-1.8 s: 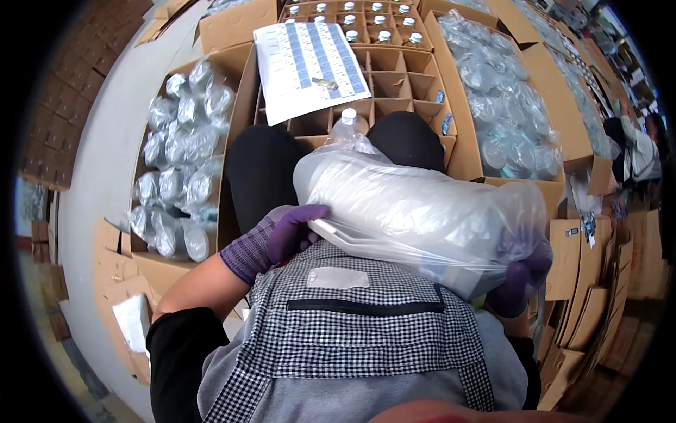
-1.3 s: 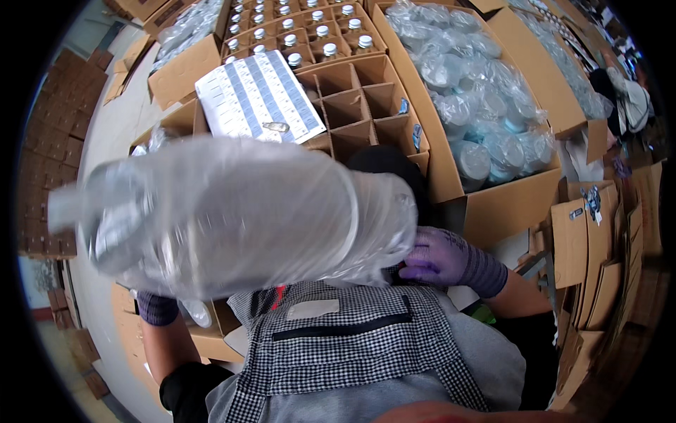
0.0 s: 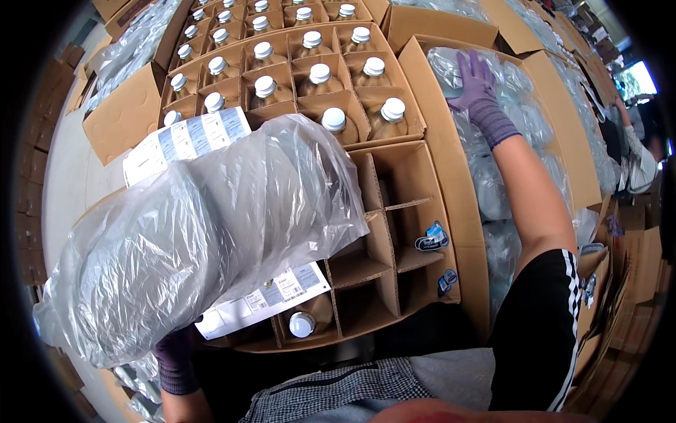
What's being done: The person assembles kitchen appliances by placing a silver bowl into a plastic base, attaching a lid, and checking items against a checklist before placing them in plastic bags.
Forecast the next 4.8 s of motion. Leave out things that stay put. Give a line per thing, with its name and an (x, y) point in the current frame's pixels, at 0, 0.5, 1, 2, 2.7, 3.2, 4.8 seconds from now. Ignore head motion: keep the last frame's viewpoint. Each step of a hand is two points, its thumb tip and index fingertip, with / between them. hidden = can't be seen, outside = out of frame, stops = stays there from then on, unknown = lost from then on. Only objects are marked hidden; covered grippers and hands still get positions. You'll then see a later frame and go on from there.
white vacuum flask in plastic bag: (206, 238) (215, 255) (220, 252) (231, 259) (233, 258) (218, 239) (434, 36)
light blue vacuum flask body: hidden hidden (448, 64) (448, 64) (454, 70) (456, 57) (579, 225)
clear plastic bag: hidden hidden (448, 62) (448, 62) (454, 68) (464, 52) (571, 256)
left hand: (171, 322)/(159, 295) (166, 328)/(166, 303) (165, 331)/(170, 305) (163, 336)/(167, 312) (169, 334)/(175, 311) (182, 323)/(191, 298) (427, 80)/(426, 59)
right hand: (450, 93)/(460, 53) (412, 85)/(404, 68) (459, 45)/(452, 36) (452, 71)/(452, 67) (470, 89)/(470, 84) (473, 81)/(473, 76) (530, 260)/(551, 253)

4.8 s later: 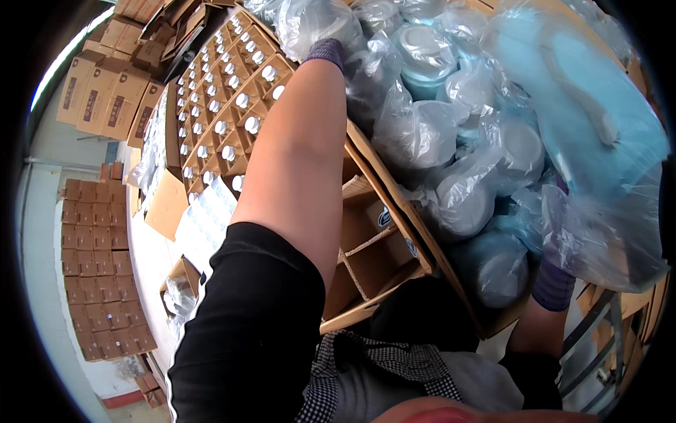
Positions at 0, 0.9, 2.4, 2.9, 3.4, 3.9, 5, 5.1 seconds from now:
white vacuum flask in plastic bag: (320, 26) (315, 29) (348, 32) (332, 45) (313, 55) (285, 71) stops
light blue vacuum flask body: (581, 111) (573, 115) (570, 110) (574, 109) (460, 235) (275, 390) outside (253, 419)
clear plastic bag: (591, 164) (582, 165) (585, 158) (587, 150) (483, 307) (247, 396) outside outside
gray threaded flask base lid: hidden hidden hidden hidden hidden (208, 355) (218, 399) (209, 379)
left hand: (349, 62)/(341, 45) (344, 64)/(340, 58) (360, 21)/outside (330, 43)/(326, 39) (133, 223)/(161, 151) (185, 348)/(172, 327) (227, 419)/(214, 398) outside/(223, 409)
right hand: (549, 190)/(571, 171) (547, 199)/(566, 184) (566, 213)/(575, 203) (554, 204)/(571, 187) (471, 271)/(480, 241) (307, 383)/(297, 371) (202, 413)/(193, 381) (181, 379)/(196, 344)

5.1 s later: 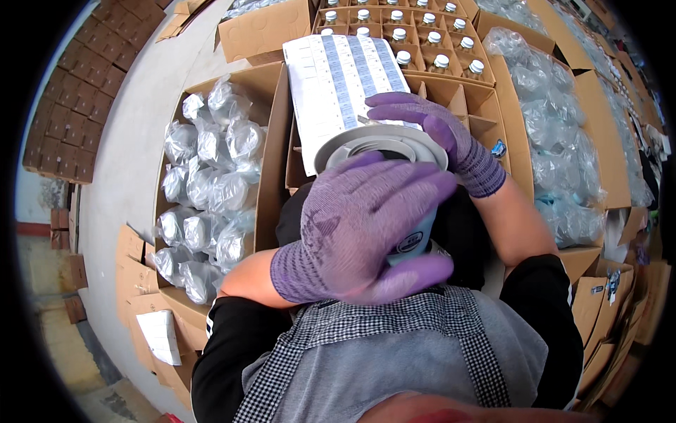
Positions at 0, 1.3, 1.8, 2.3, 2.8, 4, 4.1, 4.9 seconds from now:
light blue vacuum flask body: (410, 235) (416, 236) (416, 236) (416, 236) (356, 224) (379, 219) (379, 219) (380, 305)
gray threaded flask base lid: (382, 153) (380, 16) (397, 16) outside (469, 142) (481, 181) (481, 181) hidden
silver glass flask liner with white cap: (401, 177) (401, 177) (401, 177) (401, 177) (401, 177) (353, 9) (346, 14) (405, 155)
left hand: (418, 268)/(418, 192) (355, 21)/(386, 13) (419, 65)/(399, 24) (424, 59)/outside (261, 150)/(349, 105) outside outside (355, 294)/(339, 136)
right hand: (427, 112)/(373, 112) (400, 47)/outside (398, 53)/outside (400, 12)/outside (460, 142)/(476, 128) (430, 85)/(355, 62) (451, 60)/(381, 26) (443, 311)/(436, 155)

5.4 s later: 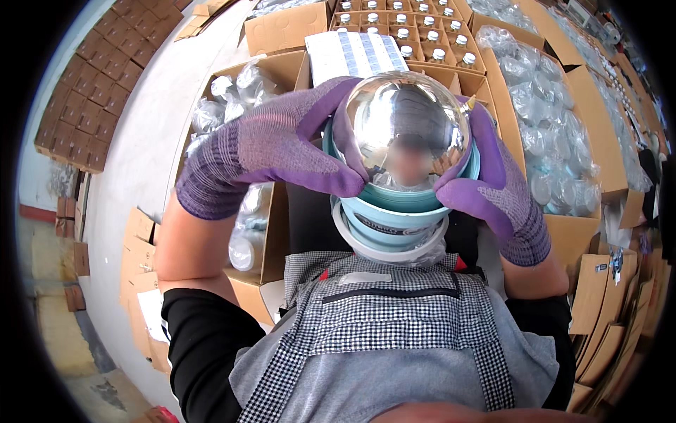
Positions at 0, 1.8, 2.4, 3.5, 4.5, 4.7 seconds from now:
light blue vacuum flask body: (396, 217) (388, 175) (391, 180) (391, 181) (391, 180) (382, 225)
gray threaded flask base lid: hidden (342, 2) (377, 87) (386, 91) (414, 89) (411, 89)
silver glass flask liner with white cap: (404, 135) (387, 110) hidden hidden hidden hidden
left hand: (354, 188)/(379, 84) outside (311, 164)/(366, 51) (337, 161)/(373, 62) (386, 83)/(393, 74) (488, 120)/(440, 79)
right hand: (438, 189)/(438, 108) (440, 21)/(417, 6) (476, 44)/(427, 27) (459, 44)/(398, 41) (424, 49)/(385, 49) (403, 54)/(368, 55)

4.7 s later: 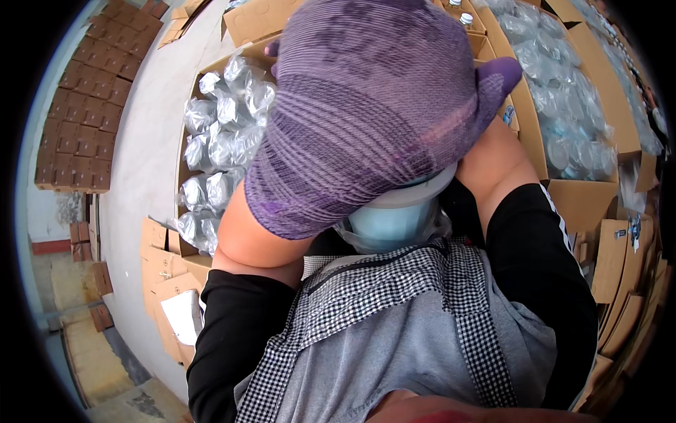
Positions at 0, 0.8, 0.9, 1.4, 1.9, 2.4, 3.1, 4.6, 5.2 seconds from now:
light blue vacuum flask body: (393, 211) (394, 161) (405, 205) (404, 156) (408, 156) (390, 147) (420, 177) (366, 133) (374, 140)
gray threaded flask base lid: (407, 55) (385, 54) (458, 55) (396, 43) (437, 48) (398, 51) (496, 107) (339, 51) (355, 61)
left hand: (502, 85)/(440, 41) (347, 119)/(362, 33) (436, 132)/(426, 40) (292, 20)/(339, 29) (394, 45)/(412, 29) (357, 30)/(383, 32) (397, 94)/(428, 67) (314, 79)/(322, 58) (328, 80)/(322, 59)
right hand: (393, 17)/(351, 24) (437, 21)/(388, 8) (431, 16)/(386, 10) (466, 17)/(412, 21) outside (466, 16)/(422, 34) (542, 89)/(503, 90) (387, 70)/(389, 65) (421, 121)/(424, 122)

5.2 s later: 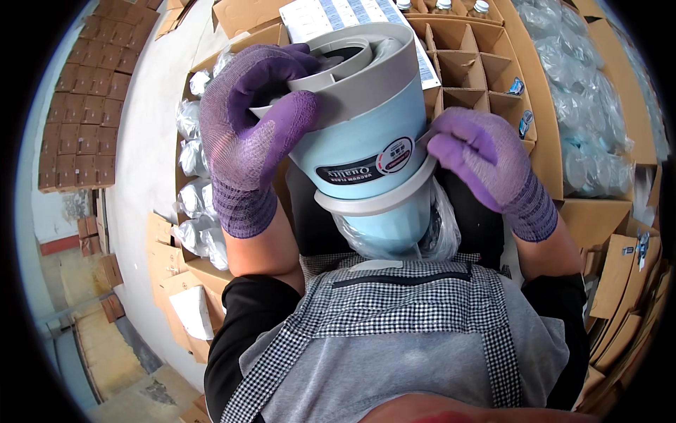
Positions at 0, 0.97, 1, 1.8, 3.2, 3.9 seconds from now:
light blue vacuum flask body: (372, 174) (383, 152) (383, 151) (380, 156) (368, 147) (420, 187)
gray threaded flask base lid: (343, 76) (362, 65) (360, 64) (364, 58) (352, 47) (426, 57)
left hand: (303, 112)/(298, 73) (296, 106)/(311, 61) (281, 100)/(308, 58) (293, 69)/(305, 51) (211, 46)/(318, 8) (398, 129)/(375, 45)
right hand: (433, 150)/(436, 146) (524, 123)/(531, 106) (525, 119)/(533, 101) (528, 111)/(527, 105) outside outside/(434, 9)

